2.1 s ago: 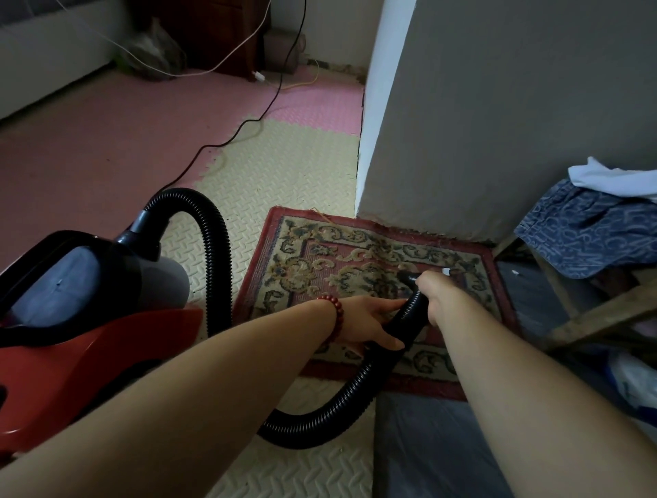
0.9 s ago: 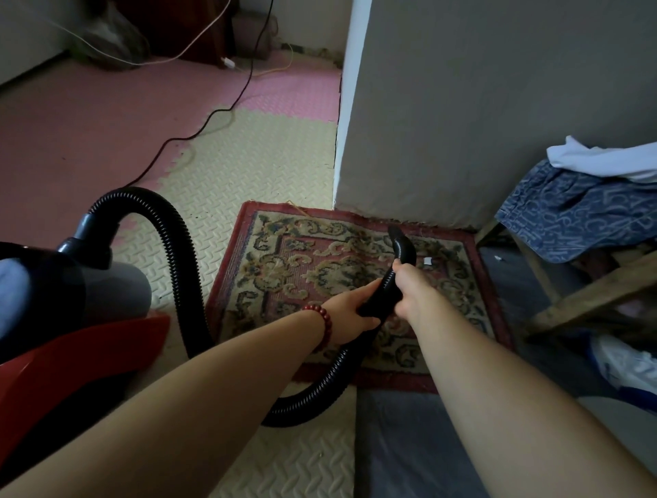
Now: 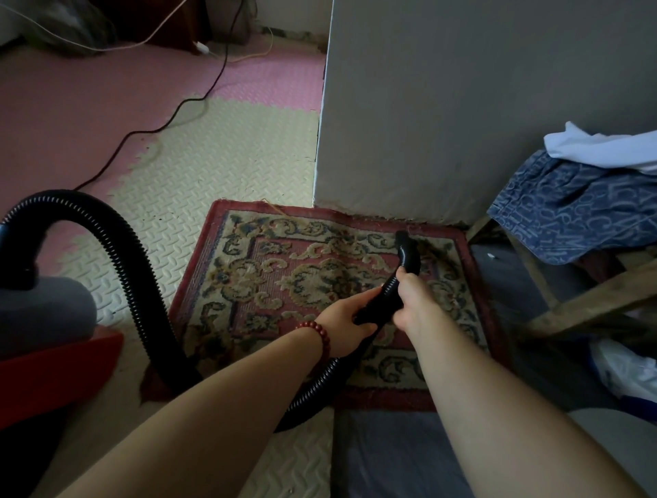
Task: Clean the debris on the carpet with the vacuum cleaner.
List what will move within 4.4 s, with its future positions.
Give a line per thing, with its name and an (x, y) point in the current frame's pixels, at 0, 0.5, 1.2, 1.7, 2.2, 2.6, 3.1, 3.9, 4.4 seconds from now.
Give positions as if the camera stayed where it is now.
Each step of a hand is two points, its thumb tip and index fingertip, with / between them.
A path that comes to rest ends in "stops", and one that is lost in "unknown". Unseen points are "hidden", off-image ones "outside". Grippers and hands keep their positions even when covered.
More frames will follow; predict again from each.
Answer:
black ribbed vacuum hose with nozzle: (306, 402) (329, 386) (327, 390) (342, 376) (246, 384) (341, 399) (296, 436) (274, 469) outside
left hand: (372, 323)/(384, 282) (382, 312)/(387, 283) (380, 310)/(383, 282) (392, 303)/(400, 279) (404, 312)/(413, 288) (409, 327)/(415, 301) (392, 335)/(398, 312) (303, 321)/(306, 302) (311, 330)/(317, 325)
right hand: (396, 269)/(397, 286) (405, 263)/(400, 282) (394, 259)/(388, 277) (416, 260)/(412, 279) (436, 276)/(428, 291) (436, 280)/(429, 291) (426, 291)/(425, 299) (397, 299)/(399, 309) (402, 333)/(403, 347)

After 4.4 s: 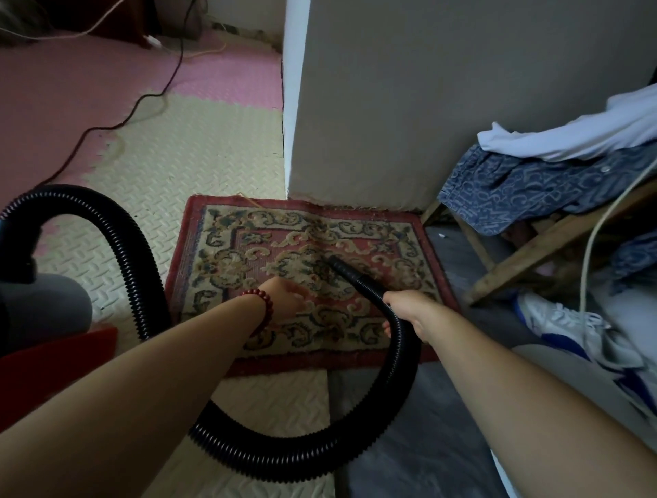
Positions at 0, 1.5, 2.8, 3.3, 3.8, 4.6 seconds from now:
black ribbed vacuum hose with nozzle: (282, 459) (304, 443) (281, 465) outside (282, 493) (317, 493)
left hand: (307, 301)/(309, 297) (318, 304)/(321, 302) (304, 299)/(309, 299) (291, 300)/(298, 300) (338, 311)/(341, 313) (388, 338)/(388, 335)
right hand: (382, 297)/(382, 310) (439, 311)/(441, 329) (389, 300)/(395, 315) (345, 303)/(350, 302) (387, 316)/(396, 322) (459, 407)/(467, 420)

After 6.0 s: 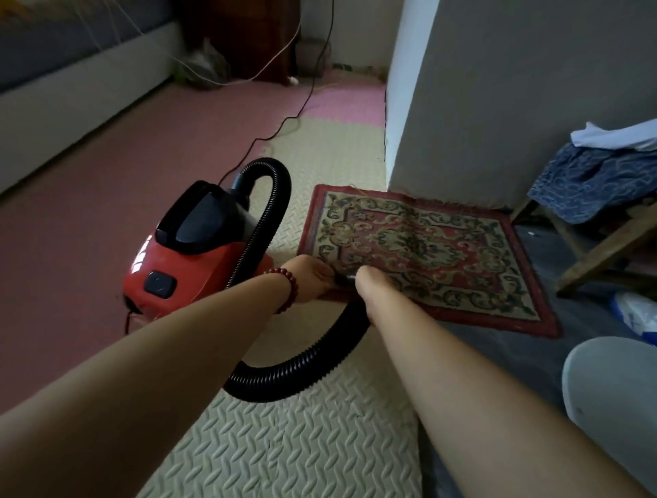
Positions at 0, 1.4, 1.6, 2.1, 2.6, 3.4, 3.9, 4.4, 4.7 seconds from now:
black ribbed vacuum hose with nozzle: (269, 384) (237, 393) (234, 393) (232, 394) (233, 398) (232, 396) (242, 392) (247, 391) (256, 392)
left hand: (328, 281)/(334, 273) (231, 305)/(233, 278) (226, 309)/(224, 273) (217, 309)/(212, 269) (202, 310)/(199, 280) (190, 324)/(196, 273) (240, 310)/(230, 278) (267, 295)/(272, 296) (297, 305)/(296, 304)
right hand: (362, 271)/(354, 281) (248, 268)/(280, 267) (243, 266)/(276, 266) (234, 267)/(269, 266) (239, 271)/(272, 270) (238, 270)/(270, 268) (251, 266)/(283, 267) (276, 262)/(298, 268) (298, 269)/(315, 274)

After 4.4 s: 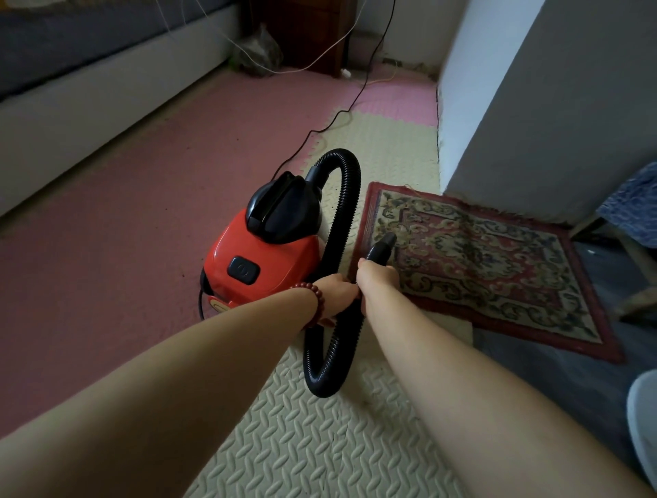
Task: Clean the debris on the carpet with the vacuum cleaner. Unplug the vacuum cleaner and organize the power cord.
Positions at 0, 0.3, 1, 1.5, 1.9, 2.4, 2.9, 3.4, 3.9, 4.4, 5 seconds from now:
black ribbed vacuum hose with nozzle: (324, 383) (335, 385) (351, 396) (381, 393) (333, 366) (401, 328) stops
left hand: (358, 293)/(359, 294) (389, 306)/(383, 304) (427, 354)/(416, 325) (440, 381)/(432, 353) (435, 420)/(434, 390) (432, 408)/(439, 379) (441, 367)/(431, 347) (431, 299)/(435, 295) (509, 139)/(487, 138) unknown
right hand: (361, 260)/(376, 267) (383, 269)/(395, 275) (417, 311)/(428, 312) (466, 347)/(465, 340) (473, 402)/(462, 396) (457, 395)/(453, 386) (452, 362)/(442, 356) (435, 303)/(432, 295) (516, 130)/(532, 134) unknown

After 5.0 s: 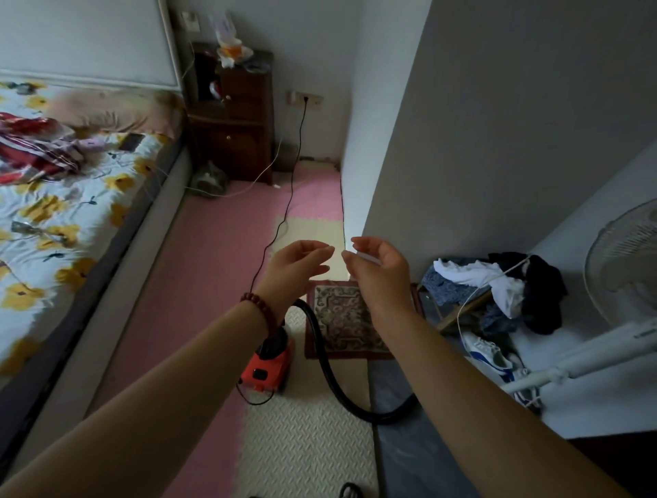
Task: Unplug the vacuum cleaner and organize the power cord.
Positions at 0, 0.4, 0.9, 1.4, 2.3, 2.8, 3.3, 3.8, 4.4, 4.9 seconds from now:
left hand: (332, 248)/(332, 248) (340, 246)/(339, 238) (251, 271)/(258, 271) outside outside outside outside (64, 12)/(59, 4) (157, 6)/(157, 2) outside
right hand: (345, 248)/(352, 238) (374, 255)/(380, 236) (296, 263)/(296, 253) outside outside outside outside (78, 12)/(76, 9) (173, 4)/(172, 3) outside

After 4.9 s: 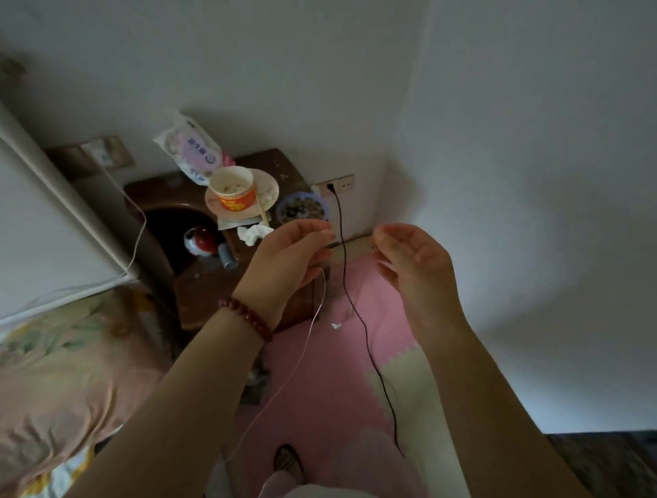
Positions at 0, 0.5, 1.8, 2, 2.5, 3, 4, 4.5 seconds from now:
left hand: (329, 230)/(336, 227) (381, 154)/(386, 148) (341, 47)/(348, 48) (339, 47)/(346, 47) (348, 81)/(354, 78) (339, 129)/(341, 124) (330, 190)/(329, 190) (334, 197)/(334, 197)
right hand: (374, 235)/(377, 231) (418, 161)/(419, 155) (366, 54)/(365, 53) (363, 55)/(362, 55) (364, 84)/(363, 82) (351, 131)/(351, 129) (338, 188)/(338, 191) (334, 191)/(334, 193)

